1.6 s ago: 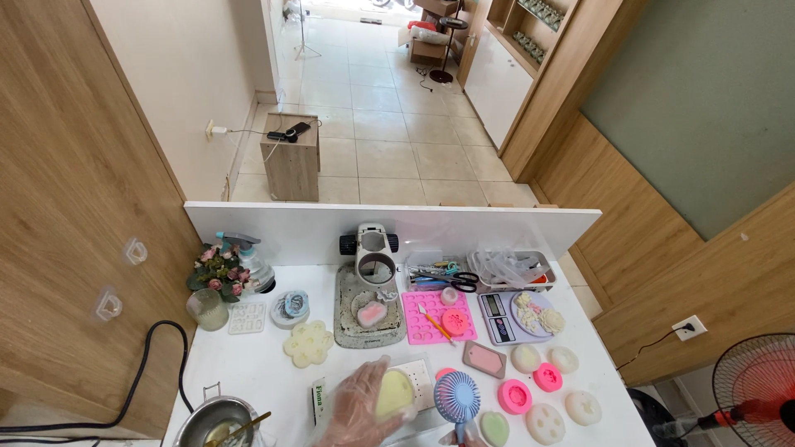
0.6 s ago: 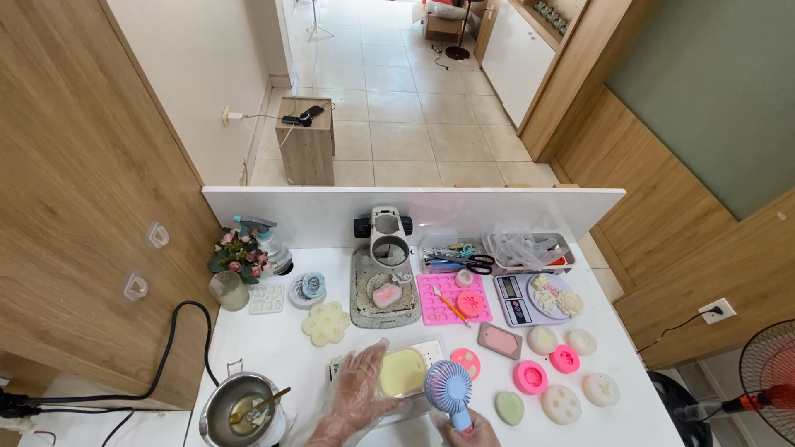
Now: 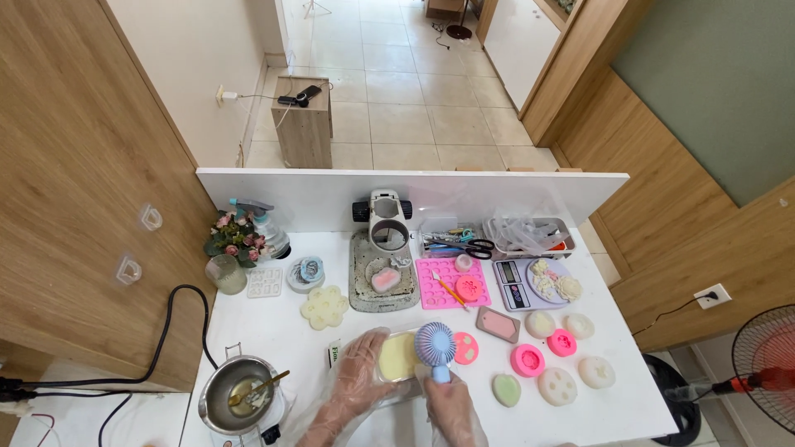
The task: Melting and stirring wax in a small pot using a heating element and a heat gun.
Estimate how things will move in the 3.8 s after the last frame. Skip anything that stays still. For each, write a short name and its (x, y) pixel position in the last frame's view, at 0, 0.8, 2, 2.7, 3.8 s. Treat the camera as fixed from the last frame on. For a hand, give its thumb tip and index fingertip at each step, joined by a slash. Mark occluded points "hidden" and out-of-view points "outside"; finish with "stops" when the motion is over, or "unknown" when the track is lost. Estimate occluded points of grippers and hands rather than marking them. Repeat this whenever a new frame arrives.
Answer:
blue and pink handheld fan: (436, 349) (417, 392) (443, 381) (421, 379) (371, 360)
right hand: (421, 382)/(423, 386) (405, 426)/(409, 436) (415, 407)/(418, 408) (405, 398)/(412, 392) (368, 385)/(378, 378)

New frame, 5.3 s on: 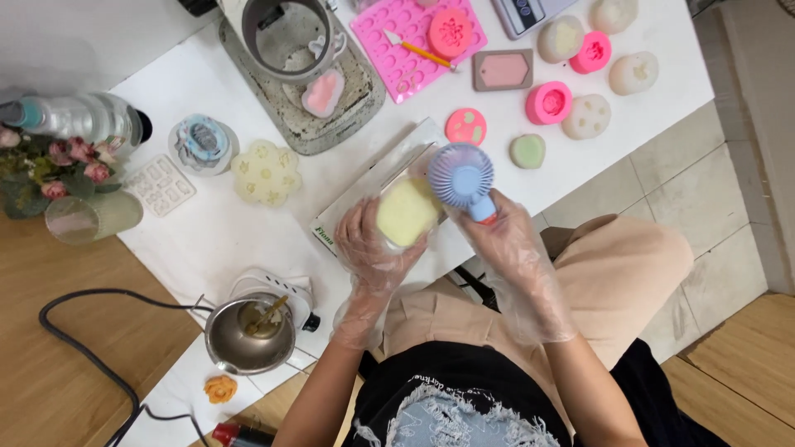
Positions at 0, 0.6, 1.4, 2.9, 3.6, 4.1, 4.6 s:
blue and pink handheld fan: (465, 181) (441, 219) (471, 150) (445, 153) (457, 155) (451, 160) (446, 161)
oval mold with pale yellow wax: (407, 211) (415, 208) (409, 192) (397, 188) (410, 178) stops
left hand: (424, 228)/(377, 197) (435, 232)/(385, 193) (431, 213)/(373, 178) (424, 209)/(364, 173) (435, 199)/(373, 161) stops
right hand: (452, 219)/(459, 207) (446, 246)/(446, 248) (448, 200)/(453, 204) (446, 199)/(462, 199) (447, 196)/(445, 175) (448, 192)/(451, 178) (458, 189)/(460, 173)

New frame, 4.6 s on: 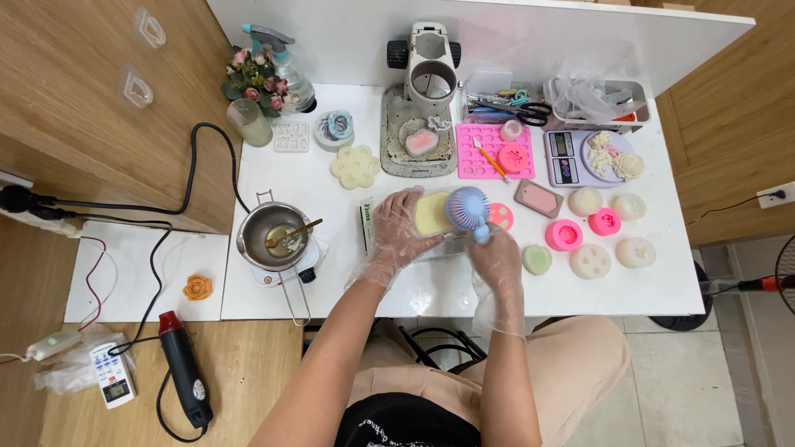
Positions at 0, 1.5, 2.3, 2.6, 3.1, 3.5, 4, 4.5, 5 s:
blue and pink handheld fan: (470, 212) (497, 195) (506, 179) (493, 191) (483, 204) (472, 204) (452, 203) (455, 199) (448, 209)
oval mold with pale yellow wax: (436, 214) (438, 214) (436, 213) (436, 216) (432, 214) (430, 212) (426, 208) stops
right hand: (470, 234)/(475, 229) (481, 220)/(489, 226) (484, 201)/(494, 209) (472, 212)/(481, 223) (494, 206)/(476, 240) (484, 204)/(469, 240) (449, 211)/(466, 223) (448, 219)/(466, 211) (446, 228)/(463, 216)

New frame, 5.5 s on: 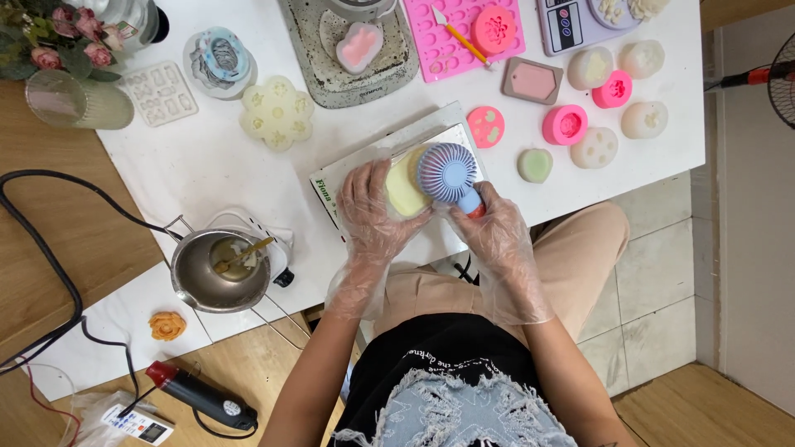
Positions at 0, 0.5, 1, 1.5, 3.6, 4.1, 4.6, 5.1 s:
blue and pink handheld fan: (450, 178) (461, 179) (460, 174) (436, 200) (449, 154) (465, 151) (450, 169) (452, 164)
right hand: (447, 208)/(465, 190) (459, 213)/(477, 200) (458, 211)/(471, 195) (444, 235)/(454, 211) (448, 182)/(457, 181) (458, 179)/(462, 185) (453, 198)/(459, 190) (446, 199)/(458, 189)

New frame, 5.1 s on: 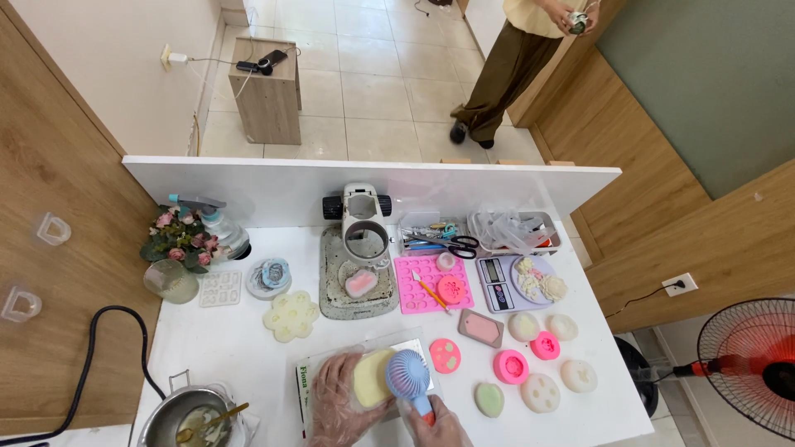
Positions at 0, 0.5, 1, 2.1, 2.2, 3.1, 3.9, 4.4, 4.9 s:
blue and pink handheld fan: (410, 380) (390, 387) (363, 396) (401, 403) (385, 417) (422, 404) (413, 418) (407, 399) (399, 394)
left hand: (388, 402)/(354, 354) (381, 405)/(352, 353) (367, 400)/(354, 357) (385, 412)/(357, 361) (390, 418)/(356, 363) (386, 414)/(350, 362) (375, 421)/(380, 379) (373, 429)/(380, 378) (378, 424)/(384, 381)
right hand: (401, 414)/(416, 407) (394, 420)/(404, 404) (375, 424)/(386, 401) (388, 442)/(403, 426) (392, 441)/(409, 432) (413, 432)/(430, 437) outside (431, 416)/outside (411, 420)/(386, 427)

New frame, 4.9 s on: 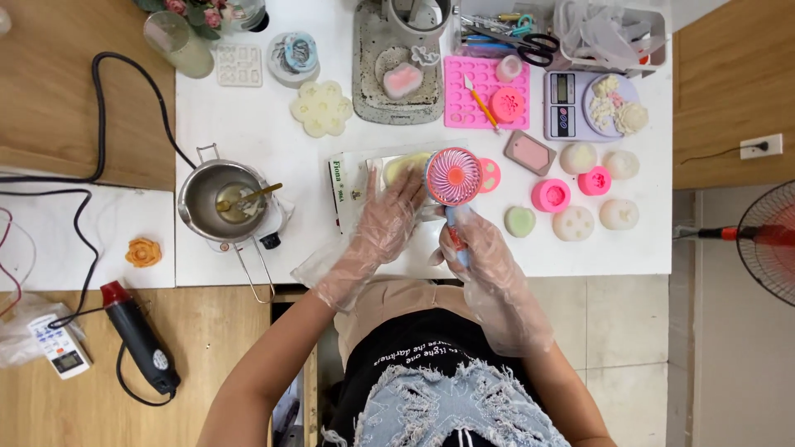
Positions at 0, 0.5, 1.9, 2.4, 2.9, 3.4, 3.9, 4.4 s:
blue and pink handheld fan: (453, 187) (475, 176) (510, 164) (576, 156) (610, 143) (581, 124) (510, 33) (501, 22)
left hand: (413, 221)/(425, 182) (425, 227)/(432, 179) (420, 213)/(431, 177) (434, 225)/(436, 172) (499, 206)/(502, 147) (497, 200)/(495, 144) (435, 218)/(409, 171) (413, 217)/(396, 166)
right hand: (466, 211)/(433, 218) (475, 199)/(460, 205) (513, 189)/(493, 198) (563, 182)/(531, 192) (592, 171)/(563, 180) (565, 158)/(557, 153) (514, 58)/(522, 47) (547, 59)/(566, 49)

